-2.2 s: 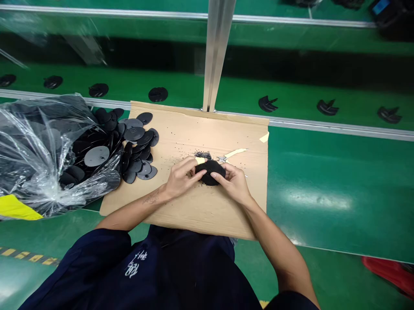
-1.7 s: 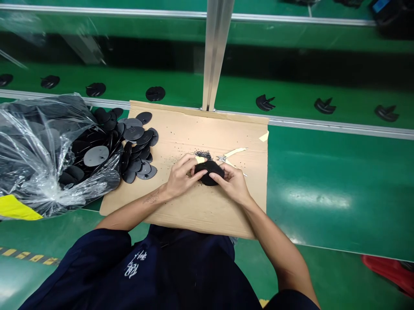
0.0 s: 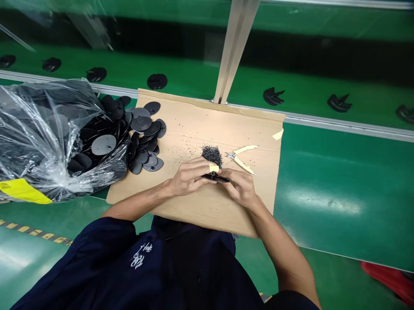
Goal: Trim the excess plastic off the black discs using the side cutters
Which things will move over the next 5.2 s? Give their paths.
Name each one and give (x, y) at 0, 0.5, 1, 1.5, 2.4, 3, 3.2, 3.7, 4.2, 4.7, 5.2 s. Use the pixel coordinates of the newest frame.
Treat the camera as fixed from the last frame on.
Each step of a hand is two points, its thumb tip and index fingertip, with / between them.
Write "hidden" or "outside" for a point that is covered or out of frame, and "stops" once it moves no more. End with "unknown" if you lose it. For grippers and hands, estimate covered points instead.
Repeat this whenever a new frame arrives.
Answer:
yellow-handled side cutters: (239, 157) (239, 157) (239, 157) (240, 155) (231, 170) (232, 172) (235, 168) (235, 167) (220, 179) (233, 167) (231, 168)
black plastic disc with fitted piece: (215, 177) (215, 177) (213, 174) (205, 166) (205, 168) (205, 169) (206, 169) (205, 163) (206, 166) (209, 166) (209, 168)
left hand: (217, 181)/(222, 170) (217, 184)/(224, 173) (216, 176)/(219, 168) (213, 166)/(212, 162) (214, 172)/(215, 165) (213, 174)/(216, 166) (214, 174)/(217, 166) (211, 165)/(213, 157) (213, 168)/(211, 163) (208, 164)/(214, 162) (211, 169)/(214, 164)
right hand: (220, 178)/(212, 175) (219, 178)/(211, 175) (218, 179)/(214, 170) (237, 160)/(238, 146) (226, 174)/(227, 160) (227, 176)/(225, 163) (228, 171)/(226, 160) (231, 169)/(231, 157) (214, 184)/(214, 169) (229, 170)/(230, 156) (226, 172)/(227, 157)

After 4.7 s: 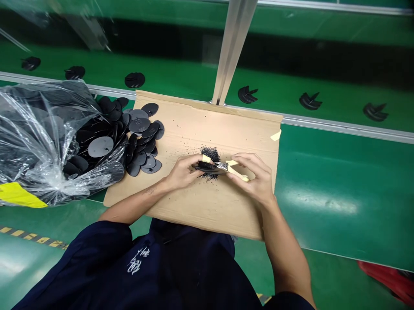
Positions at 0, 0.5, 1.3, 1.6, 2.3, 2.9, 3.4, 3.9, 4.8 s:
yellow-handled side cutters: (232, 169) (230, 170) (233, 172) (230, 170) (243, 157) (242, 157) (242, 160) (241, 160) (247, 157)
black plastic disc with fitted piece: (207, 167) (208, 170) (208, 174) (208, 173) (202, 67) (202, 88) (170, 82) stops
curved black plastic piece with prong: (247, 95) (247, 95) (247, 95) (247, 95) (247, 95) (247, 95) (247, 95) (212, 101) (241, 171)
left hand: (207, 166)/(212, 163) (209, 170)/(212, 166) (209, 173)/(214, 169) (211, 176)/(215, 167) (177, 70)/(181, 77) (184, 86)/(185, 86) (239, 83)/(236, 82) (233, 71)/(229, 67) (186, 140)/(185, 138)
right hand: (227, 171)/(228, 158) (224, 174)/(225, 159) (225, 175)/(226, 164) (226, 172)/(226, 160) (239, 155)/(240, 146) (235, 158)/(238, 147) (235, 161)/(239, 149) (237, 161)/(241, 149) (231, 166)/(229, 162)

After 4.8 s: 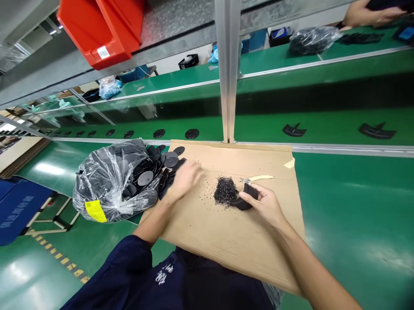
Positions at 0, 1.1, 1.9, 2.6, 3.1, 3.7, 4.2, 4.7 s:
curved black plastic piece with prong: (248, 195) (242, 196) (240, 195) (238, 198) (238, 199) (233, 198) (228, 201) (229, 202)
left hand: (203, 173)/(202, 171) (224, 193)/(232, 182) (227, 192)/(225, 186) (227, 191)/(221, 194) (228, 191)/(220, 194) (231, 200)/(232, 192) (229, 203)/(234, 195) (231, 204)/(233, 196)
right hand: (238, 191)/(239, 190) (235, 194)/(233, 192) (232, 195)/(232, 191) (229, 196)/(234, 199) (230, 196)/(235, 200) (230, 199)/(231, 202) (229, 202)/(226, 204) (229, 204)/(227, 204)

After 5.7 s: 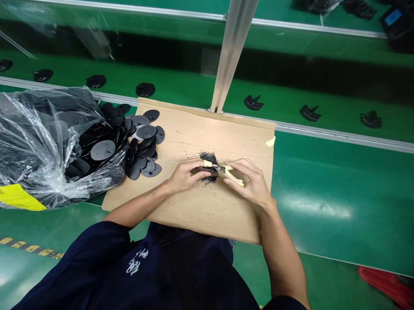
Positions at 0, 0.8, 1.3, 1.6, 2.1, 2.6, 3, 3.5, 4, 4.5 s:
yellow-handled side cutters: (228, 172) (229, 176) (228, 174) (227, 179) (224, 180) (231, 173) stops
black plastic disc: (204, 171) (204, 172) (204, 172) (199, 164) (205, 172) (208, 170) (207, 171) (210, 175) (209, 175) (207, 173)
curved black plastic piece with prong: (206, 171) (205, 172) (205, 172) (202, 164) (206, 172) stops
left hand: (212, 172)/(214, 168) (211, 175)/(211, 172) (212, 174)/(213, 167) (205, 159)/(202, 156) (210, 171)/(210, 170) (210, 173)/(214, 166) stops
right hand: (224, 178)/(222, 163) (225, 180)/(221, 168) (223, 176)/(221, 164) (222, 183)/(219, 171) (219, 184)/(218, 169) (225, 178)/(225, 162) (225, 178)/(225, 163) stops

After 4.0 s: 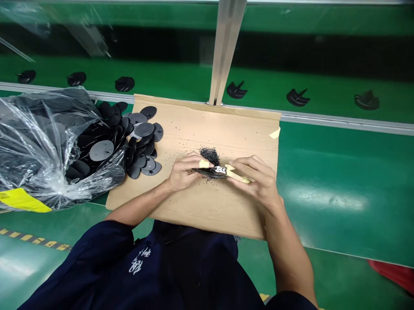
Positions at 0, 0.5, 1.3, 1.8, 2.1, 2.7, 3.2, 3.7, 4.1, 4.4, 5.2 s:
yellow-handled side cutters: (230, 171) (231, 172) (241, 153) (243, 155) (243, 154) (243, 154) (243, 154) (246, 152) (238, 141) hidden (213, 86)
black plastic disc: (210, 172) (206, 170) (190, 129) (177, 86) (174, 86) (170, 85) (156, 85) stops
curved black plastic piece with prong: (210, 171) (207, 170) (190, 129) (178, 85) (175, 85) (171, 83) (156, 84) stops
left hand: (209, 172)/(214, 165) (209, 172)/(213, 164) (173, 117)/(183, 115) (179, 87)/(176, 83) (177, 87)/(173, 81) (172, 85)/(168, 81) (167, 73)/(163, 73) (204, 87)/(204, 87) (223, 122)/(226, 102) unknown
right hand: (227, 176)/(226, 161) (226, 175)/(224, 162) (238, 155)/(239, 147) (239, 156)/(240, 145) (240, 156)/(240, 145) (240, 154)/(240, 145) (239, 154)/(242, 142) (242, 151)/(247, 153) (252, 139)/(247, 151) unknown

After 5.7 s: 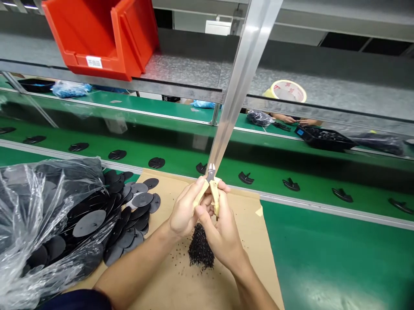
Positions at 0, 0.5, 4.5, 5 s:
yellow-handled side cutters: (209, 186) (211, 181) (226, 191) (196, 223)
right hand: (198, 202)/(204, 174) (218, 192)/(211, 189) (240, 185)/(234, 204) (192, 220)/(191, 223)

